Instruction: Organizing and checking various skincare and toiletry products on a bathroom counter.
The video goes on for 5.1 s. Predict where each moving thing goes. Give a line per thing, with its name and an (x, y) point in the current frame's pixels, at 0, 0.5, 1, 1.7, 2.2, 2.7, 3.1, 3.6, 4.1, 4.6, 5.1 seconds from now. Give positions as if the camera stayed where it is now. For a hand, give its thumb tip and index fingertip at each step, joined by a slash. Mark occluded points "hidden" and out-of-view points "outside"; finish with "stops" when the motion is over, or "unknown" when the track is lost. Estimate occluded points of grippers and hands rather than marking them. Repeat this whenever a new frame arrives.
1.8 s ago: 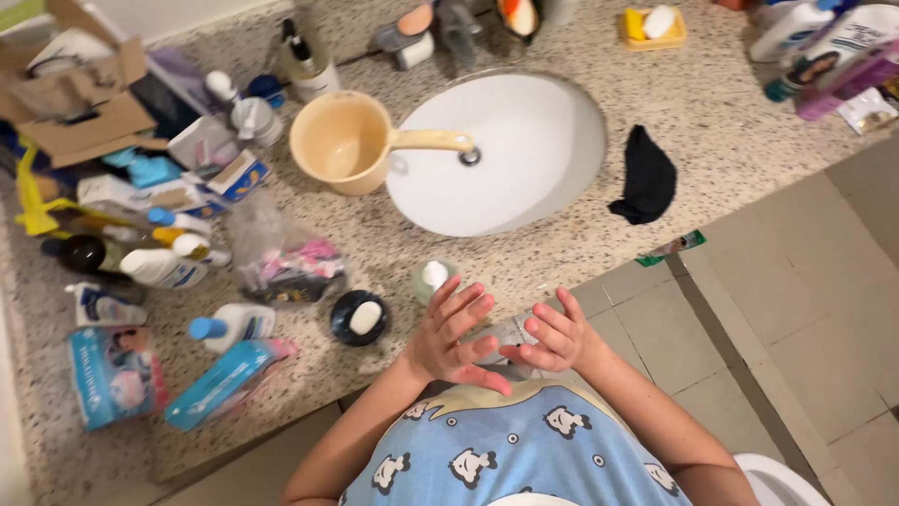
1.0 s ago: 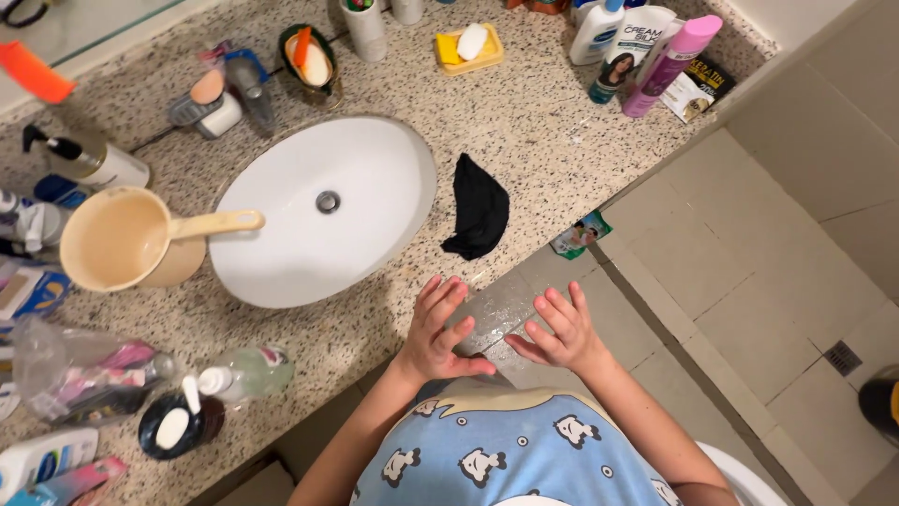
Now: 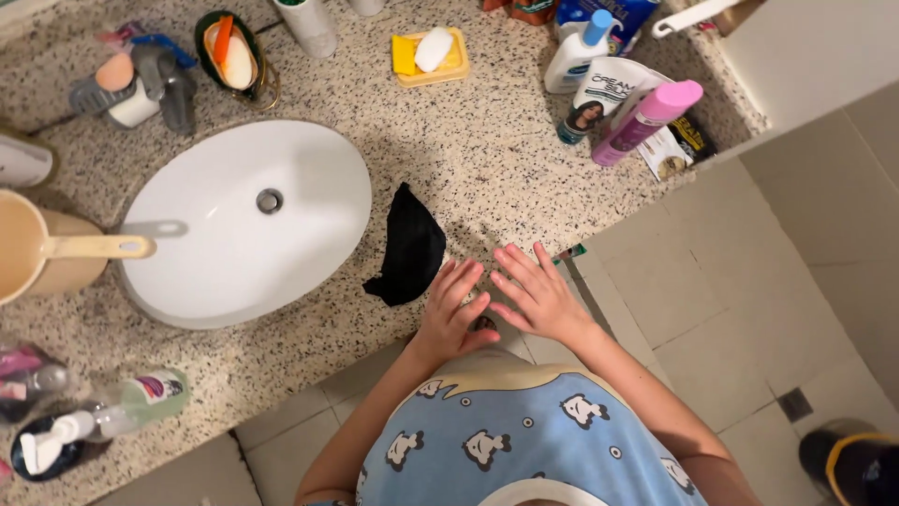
black cloth: (410, 247) (421, 242) (422, 247) (498, 221) (534, 193) (537, 172) (531, 198) (531, 200) (568, 201) (576, 197) (579, 194)
pink shampoo bottle: (645, 124) (645, 124) (645, 124) (645, 124) (645, 124) (645, 124) (645, 124) (645, 124) (645, 124) (673, 134) (705, 151)
left hand: (500, 337)/(487, 292) (434, 258)/(429, 224) (448, 245)/(434, 216) (531, 228)/(530, 196) (571, 194)/(564, 160) (577, 164)/(566, 133) (569, 194)/(564, 163) (568, 197)/(565, 165) (609, 199)/(611, 166) (626, 182)/(624, 150) (631, 178)/(630, 148)
right hand: (493, 303)/(492, 272) (480, 277)/(466, 245) (474, 258)/(457, 221) (534, 226)/(528, 191) (567, 216)/(559, 179) (596, 213)/(590, 175) (602, 213)/(598, 176) (616, 205)/(613, 176) (654, 187)/(655, 170) (642, 153)/(689, 117) (668, 156)/(722, 126)

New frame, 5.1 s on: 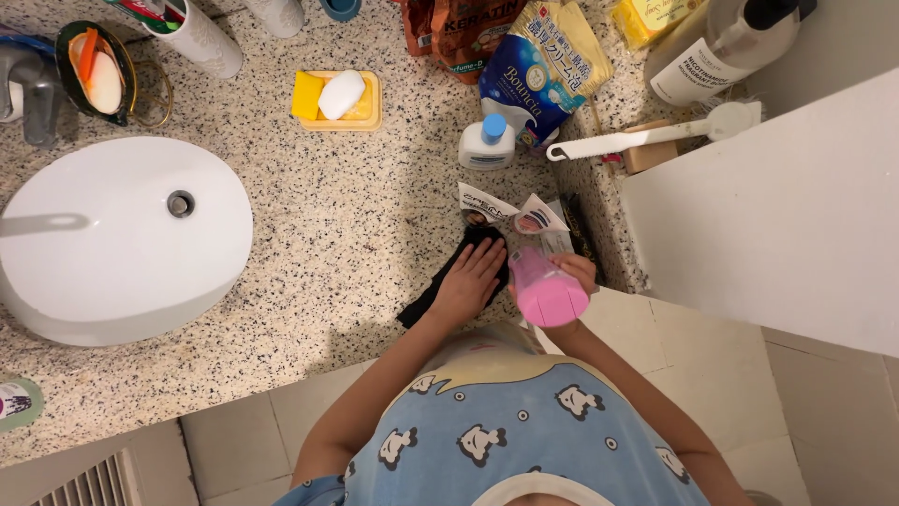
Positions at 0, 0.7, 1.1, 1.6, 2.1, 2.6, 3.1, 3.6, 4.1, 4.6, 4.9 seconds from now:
pink shampoo bottle: (544, 288) (469, 296) (358, 364) (174, 484) (89, 485) (19, 460) outside outside (23, 411) (22, 449) outside
clear green pump soap bottle: (18, 402) (18, 402) (18, 402) (18, 402) (18, 402) (18, 402) (18, 402) (14, 398) (14, 387) outside outside
left hand: (497, 280)/(502, 249) (469, 324)/(443, 283) (354, 390)/(317, 367) outside outside outside outside outside (19, 408)/outside outside outside
right hand: (510, 281)/(564, 268) (450, 322)/(475, 275) (360, 370)/(364, 333) (210, 481)/(186, 447) (125, 487)/(98, 451) (32, 482)/outside outside outside (12, 425)/(17, 388) (27, 441)/(9, 428) outside

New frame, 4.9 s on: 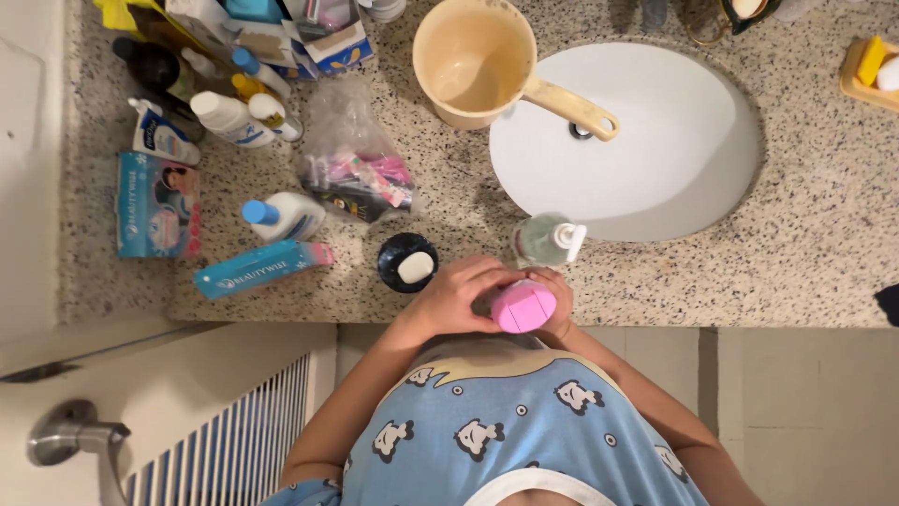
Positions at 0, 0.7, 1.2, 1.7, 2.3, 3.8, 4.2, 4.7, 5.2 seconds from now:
pink shampoo bottle: (523, 305) (490, 232) (486, 217) (478, 204) stops
left hand: (506, 326)/(517, 274) (477, 247)/(491, 201) (478, 234)/(484, 191) (484, 297)/(489, 218) (722, 421)/(780, 436) outside outside outside outside
right hand: (508, 301)/(533, 274) (484, 251)/(508, 221) (479, 238)/(522, 205) (489, 268)/(488, 308) (705, 404)/(769, 438) outside outside outside outside

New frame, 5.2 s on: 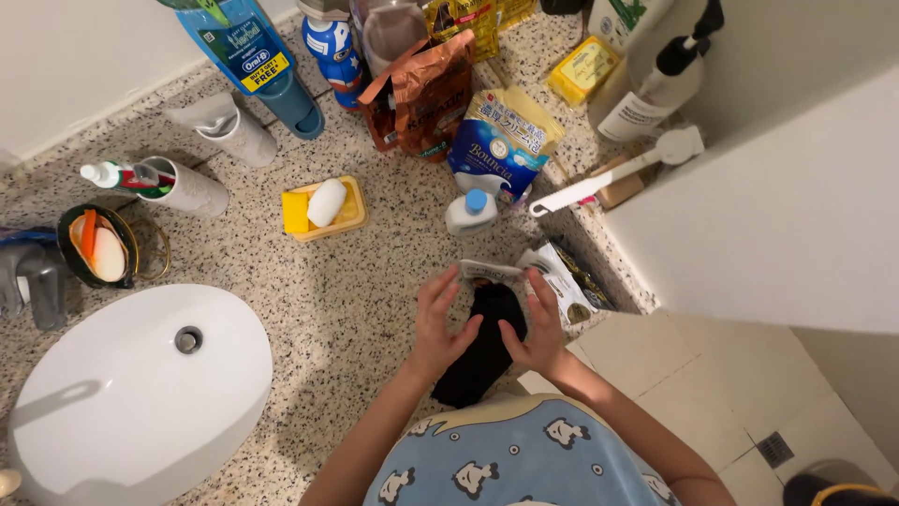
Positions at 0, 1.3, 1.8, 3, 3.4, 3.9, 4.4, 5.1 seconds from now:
Cream Silk conditioner tube: (490, 273) (450, 293) (390, 386) outside outside outside outside outside
left hand: (480, 315)/(457, 281) (463, 323)/(424, 281) (401, 440)/(352, 404) outside outside outside outside outside
right hand: (503, 320)/(530, 293) (468, 310)/(464, 267) (401, 422)/(381, 392) outside outside outside outside outside

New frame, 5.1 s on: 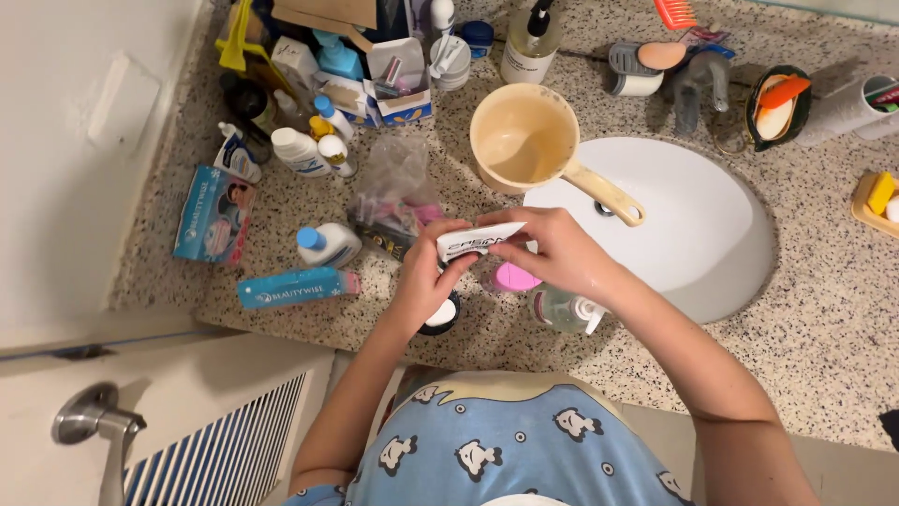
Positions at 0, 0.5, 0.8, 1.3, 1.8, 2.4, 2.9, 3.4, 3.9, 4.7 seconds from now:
Cream Silk conditioner tube: (476, 242) (479, 243) (477, 248) (475, 249) (494, 231) stops
left hand: (476, 258)/(458, 224) (478, 255)/(482, 229) (476, 260)/(483, 236) (473, 261)/(480, 234) (472, 262)/(479, 208) (572, 399)/(615, 368) outside outside outside outside
right hand: (495, 250)/(480, 221) (502, 247)/(482, 239) (497, 248)/(474, 241) (495, 256)/(492, 255) (504, 255)/(487, 200) (563, 359)/(620, 366) (715, 489)/outside outside outside outside

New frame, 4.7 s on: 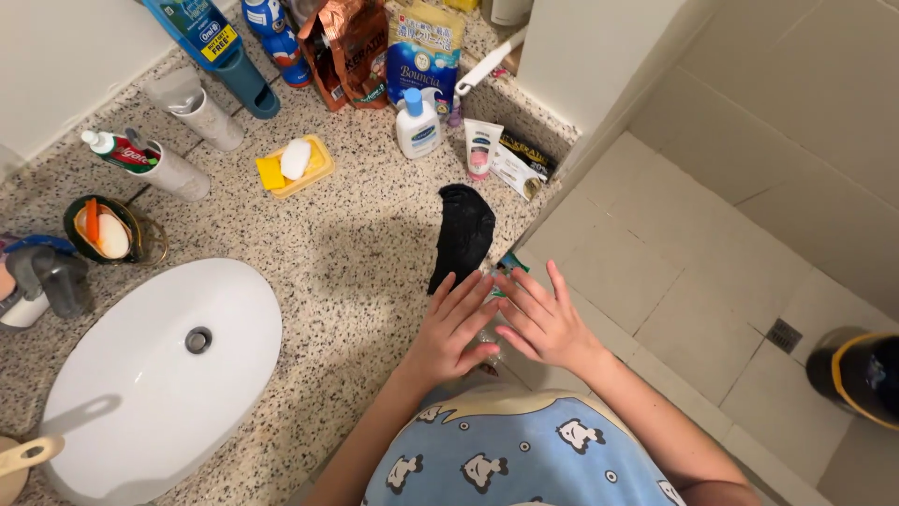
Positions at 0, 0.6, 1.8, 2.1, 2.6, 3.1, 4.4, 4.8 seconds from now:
small white and pink Cetaphil tube: (480, 148) (480, 148) (485, 153) (486, 148) (463, 161) (398, 325) outside outside
left hand: (500, 348)/(499, 299) (475, 241)/(471, 195) (477, 140)/(471, 121) (472, 133)/(470, 122) (456, 158)/(440, 129) (385, 339)/(365, 328) outside outside
right hand: (499, 325)/(503, 300) (472, 237)/(472, 194) (489, 143)/(482, 120) (488, 132)/(481, 121) (464, 145)/(455, 128) (402, 344)/(377, 318) outside outside

